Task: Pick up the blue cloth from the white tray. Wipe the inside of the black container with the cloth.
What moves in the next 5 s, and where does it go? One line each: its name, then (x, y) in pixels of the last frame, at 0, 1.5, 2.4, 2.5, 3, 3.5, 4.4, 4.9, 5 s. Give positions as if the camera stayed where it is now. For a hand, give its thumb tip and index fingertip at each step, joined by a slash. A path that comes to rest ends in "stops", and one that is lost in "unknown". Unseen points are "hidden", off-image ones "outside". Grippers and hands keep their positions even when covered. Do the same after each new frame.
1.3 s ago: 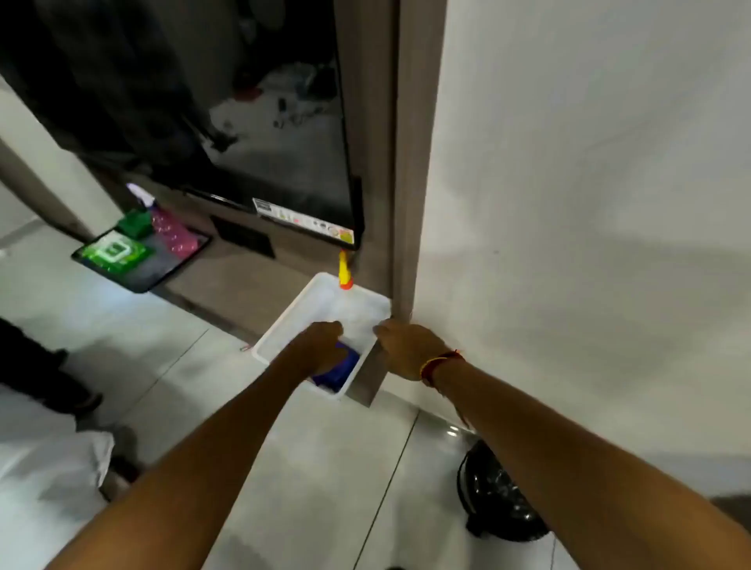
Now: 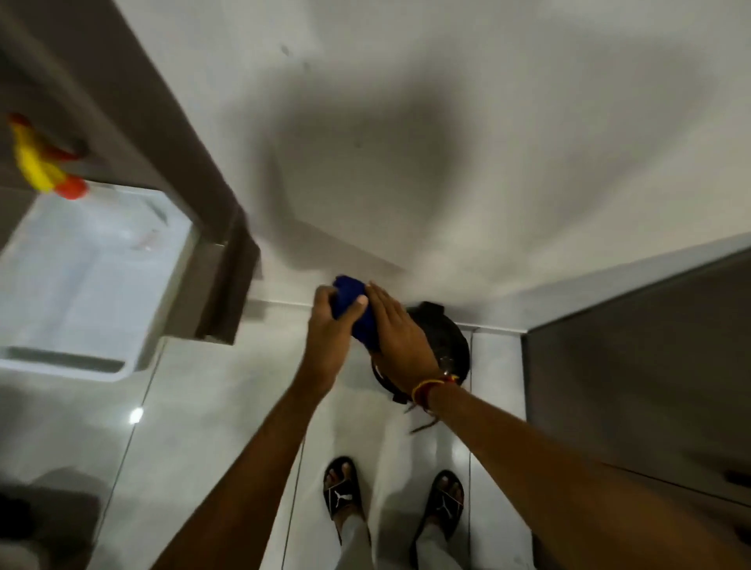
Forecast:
blue cloth: (356, 310) (428, 381) (433, 378) (450, 375) (453, 360) (440, 388) (427, 401) (408, 354) (409, 358)
left hand: (362, 299)/(349, 292) (396, 389)/(392, 337) (406, 389)/(394, 338) (407, 389)/(394, 338) (406, 390)/(394, 338) (408, 391)/(394, 340) (376, 371)/(395, 340) (381, 363)/(393, 343) (379, 365)/(392, 344)
right hand: (358, 340)/(370, 290) (442, 390)/(421, 376) (443, 390)/(425, 371) (459, 389)/(446, 366) (457, 375)/(453, 350) (434, 408)/(441, 377) (440, 413)/(418, 395) (407, 369)/(399, 346) (409, 375)/(401, 351)

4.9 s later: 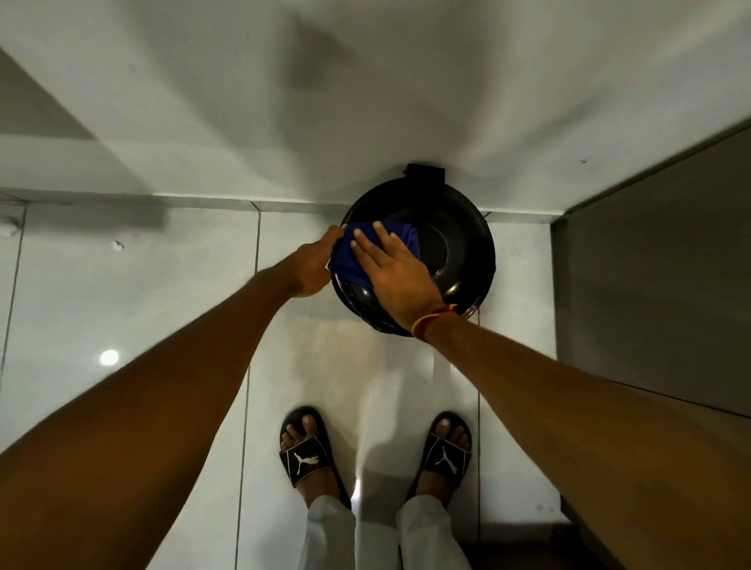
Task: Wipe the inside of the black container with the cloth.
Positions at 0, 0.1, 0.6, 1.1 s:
blue cloth: (373, 251) (375, 258) (394, 361) hidden
left hand: (324, 271)/(345, 234) (322, 276)/(345, 237) (359, 276)/(362, 233) unknown
right hand: (372, 279)/(355, 238) (376, 289)/(359, 247) (402, 372)/(385, 356) unknown

